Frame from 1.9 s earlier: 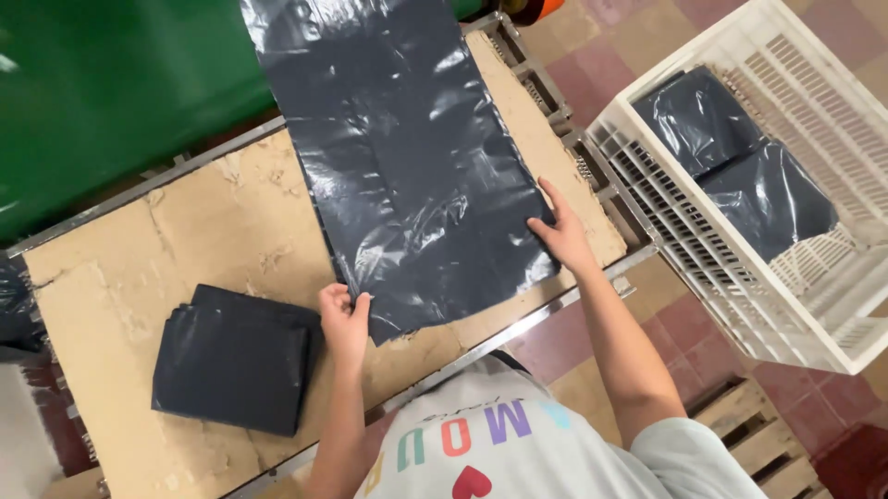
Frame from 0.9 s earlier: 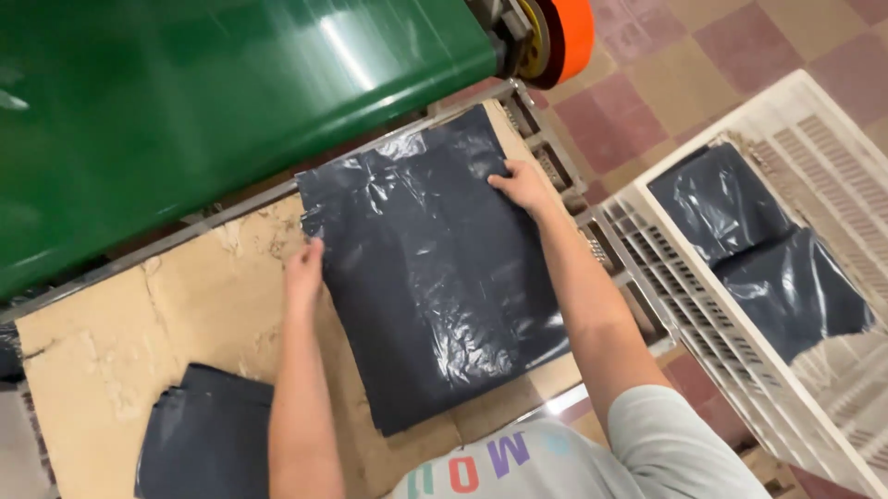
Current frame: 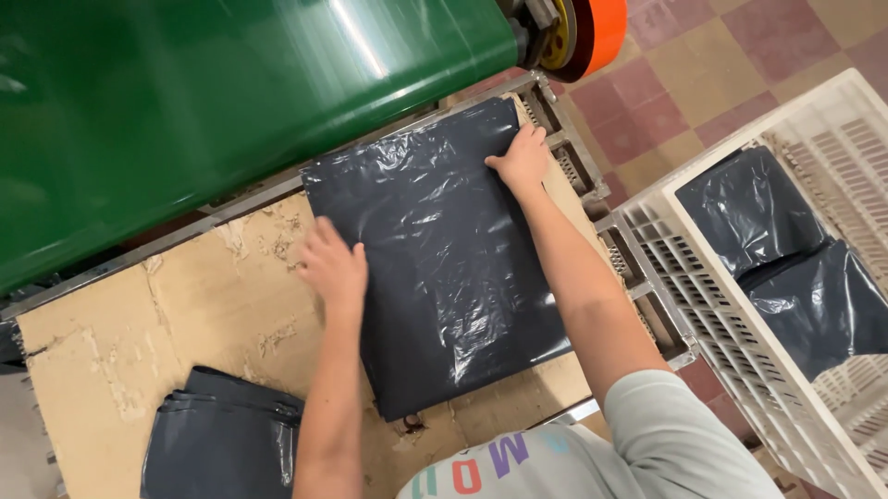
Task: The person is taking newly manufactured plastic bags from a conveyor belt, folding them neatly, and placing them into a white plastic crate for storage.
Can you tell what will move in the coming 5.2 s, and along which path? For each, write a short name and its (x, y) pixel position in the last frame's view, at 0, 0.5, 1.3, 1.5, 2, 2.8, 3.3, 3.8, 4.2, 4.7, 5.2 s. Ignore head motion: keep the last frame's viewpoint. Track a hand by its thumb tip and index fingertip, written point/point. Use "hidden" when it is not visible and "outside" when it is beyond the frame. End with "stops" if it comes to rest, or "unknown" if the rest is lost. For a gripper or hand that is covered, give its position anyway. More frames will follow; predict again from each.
black plastic bag stack: (441, 256) (439, 252) (458, 318) (459, 312) (501, 352) (548, 325) (447, 385) (438, 434) (301, 400) (245, 426) (266, 455)
folded black plastic bag stack: (222, 441) (222, 441) (222, 441) (222, 441) (222, 441) (222, 441) (222, 441) (254, 430) (219, 464) (244, 434) (261, 461)
left hand: (358, 248)/(318, 221) (460, 266)/(452, 244) (363, 321)/(331, 309) (430, 422)/(411, 396) (487, 366)/(481, 362) (495, 297)/(484, 287) (324, 455)/(303, 439) (171, 444)/(158, 443) (130, 477)/(136, 457) (165, 452)/(138, 451) (234, 445)/(218, 416)
right hand: (488, 161)/(523, 134) (476, 132)/(476, 124) (576, 341)/(561, 323) (516, 373)/(503, 333) (494, 443)/(477, 417) (558, 374)/(559, 377) (493, 387)/(499, 359) (448, 450)/(451, 454) (326, 453)/(340, 432) (273, 461)/(280, 456) (279, 481)/(307, 395)

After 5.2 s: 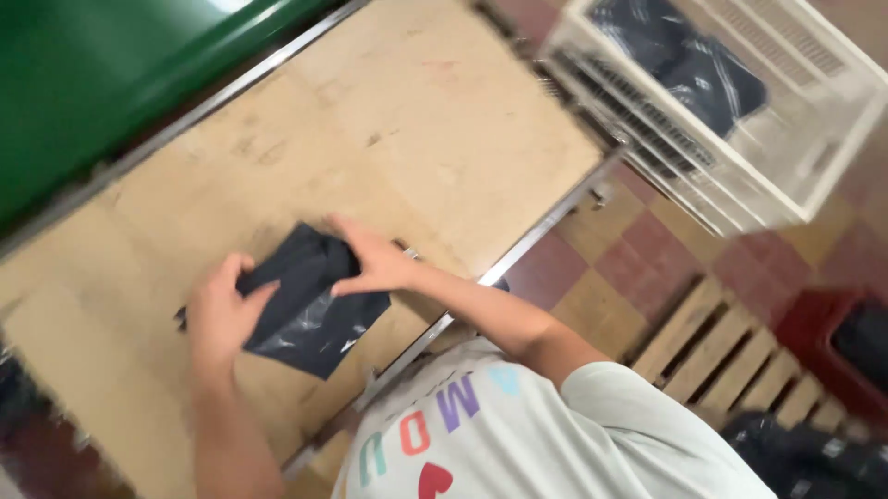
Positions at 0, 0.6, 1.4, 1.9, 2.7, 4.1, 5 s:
black plastic bag stack: (305, 302) (654, 40) (638, 25) stops
folded black plastic bag stack: (302, 308) (636, 52) hidden hidden hidden hidden hidden
black plastic bag stack: hidden hidden hidden outside (26, 160) (118, 358) (188, 329)
left hand: (274, 288)/(250, 266) (589, 101)/(583, 91) (276, 217)/(279, 216) (106, 165)/(136, 165) (88, 326)/(112, 326) (295, 474)/(240, 458) outside
right hand: (329, 293)/(331, 215) (712, 55)/(710, 50) (515, 42)/(527, 18) (328, 25)/(325, 46) (392, 167)/(352, 214) (300, 369)/(276, 341) (232, 178)/(245, 160)

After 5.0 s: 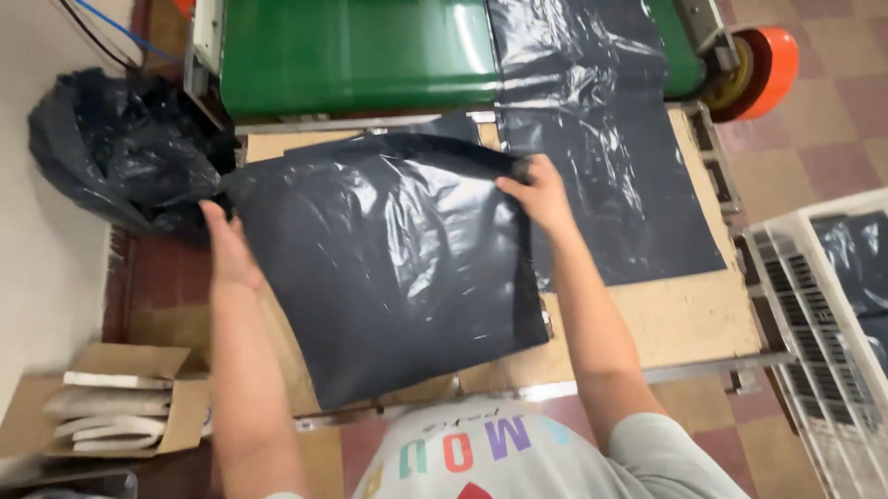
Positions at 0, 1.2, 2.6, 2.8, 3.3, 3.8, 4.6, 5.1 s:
black plastic bag stack: (395, 263) (410, 229) (416, 287) (412, 295) (421, 294) (421, 296) (366, 310) (366, 310)
black plastic bag stack: (604, 139) (604, 139) (604, 139) (604, 139) (604, 139) (604, 139) (587, 154) (591, 136)
left hand: (209, 198)/(262, 185) (432, 244)/(420, 216) (362, 274)/(333, 247) (430, 285)/(416, 254) (372, 387)/(362, 384) (354, 297)/(354, 301) (568, 297)/(565, 260) (574, 272)/(573, 251)
right hand: (498, 183)/(512, 176) (455, 152)/(486, 146) (469, 313)/(480, 263) (386, 297)/(397, 247) (400, 388)/(396, 342) (465, 321)/(462, 316) (684, 241)/(717, 236) (734, 178)/(758, 158)

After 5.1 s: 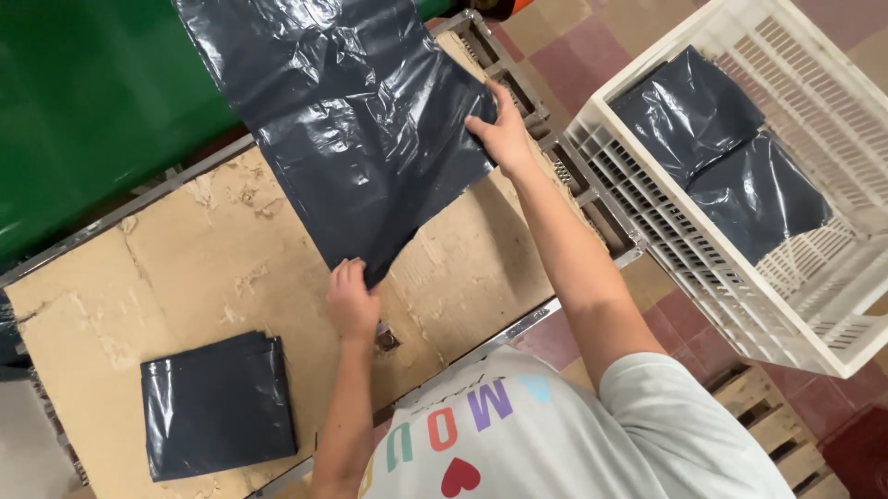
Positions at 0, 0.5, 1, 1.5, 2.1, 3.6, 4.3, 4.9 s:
black plastic bag stack: (347, 118) (401, 254) (356, 196) (353, 186) (357, 202) (380, 234) (418, 228) (236, 365)
left hand: (378, 281)/(363, 263) (346, 460)/(338, 452) (247, 204)/(245, 214) (275, 216)/(255, 224) (319, 192)/(318, 177) (389, 322)/(382, 326) (368, 231)/(345, 233) (180, 397)/(157, 403)
right hand: (464, 123)/(484, 86) (638, 285)/(614, 283) (377, 64)/(385, 50) (367, 59)/(383, 40) (388, 98)/(385, 80) (407, 323)/(383, 290) (472, 247)/(468, 248) (311, 337)/(311, 317)

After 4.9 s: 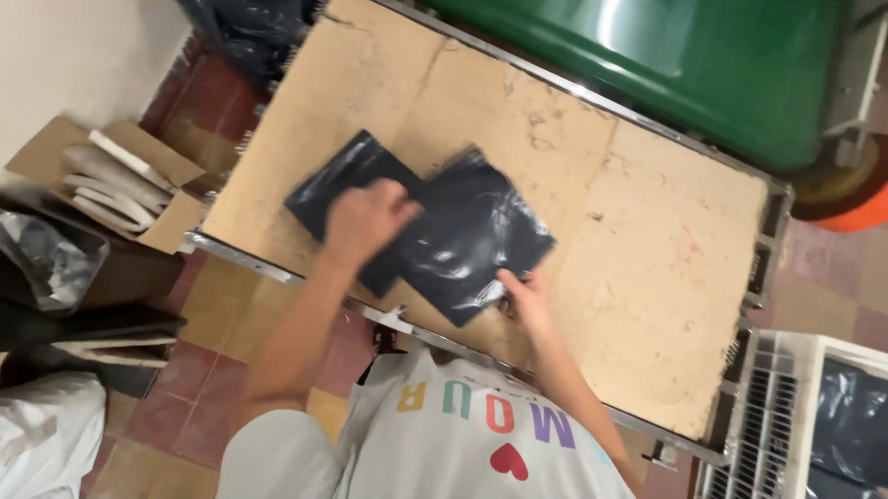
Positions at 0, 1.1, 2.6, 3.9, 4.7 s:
black plastic bag stack: (347, 201) (436, 248) outside hidden hidden
black plastic bag stack: (469, 236) (431, 243) (773, 498) outside outside
left hand: (415, 210)/(396, 195) (444, 235)/(451, 222) (652, 381)/(648, 368) (436, 286)/(433, 281) (397, 176)/(392, 176)
right hand: (497, 268)/(507, 256) (498, 282)/(508, 255) outside (552, 263)/(577, 249) (530, 243)/(568, 235)

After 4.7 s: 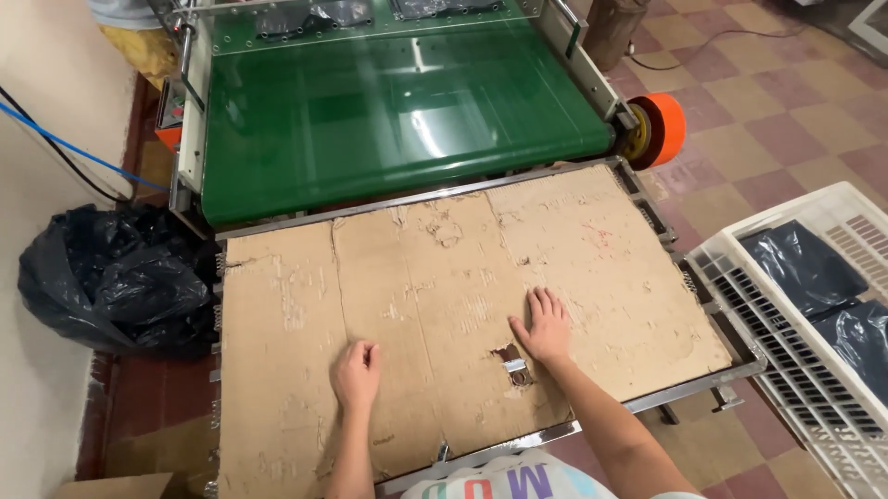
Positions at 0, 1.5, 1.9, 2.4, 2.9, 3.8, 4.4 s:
black plastic bag stack: (312, 17) (312, 17) (312, 17) (379, 103) (393, 222) (360, 285) (370, 284)
black plastic bag stack: (444, 7) (444, 7) (444, 7) (519, 100) (533, 184) stops
left hand: (375, 347)/(371, 351) (366, 235)/(366, 241) (346, 203)/(358, 208) (339, 234)/(340, 246) unknown
right hand: (508, 318)/(528, 292) (522, 205)/(519, 208) (518, 176)/(509, 180) (542, 221)/(543, 223) (465, 327)/(470, 297) (473, 323)/(479, 305) (482, 351)/(496, 339)

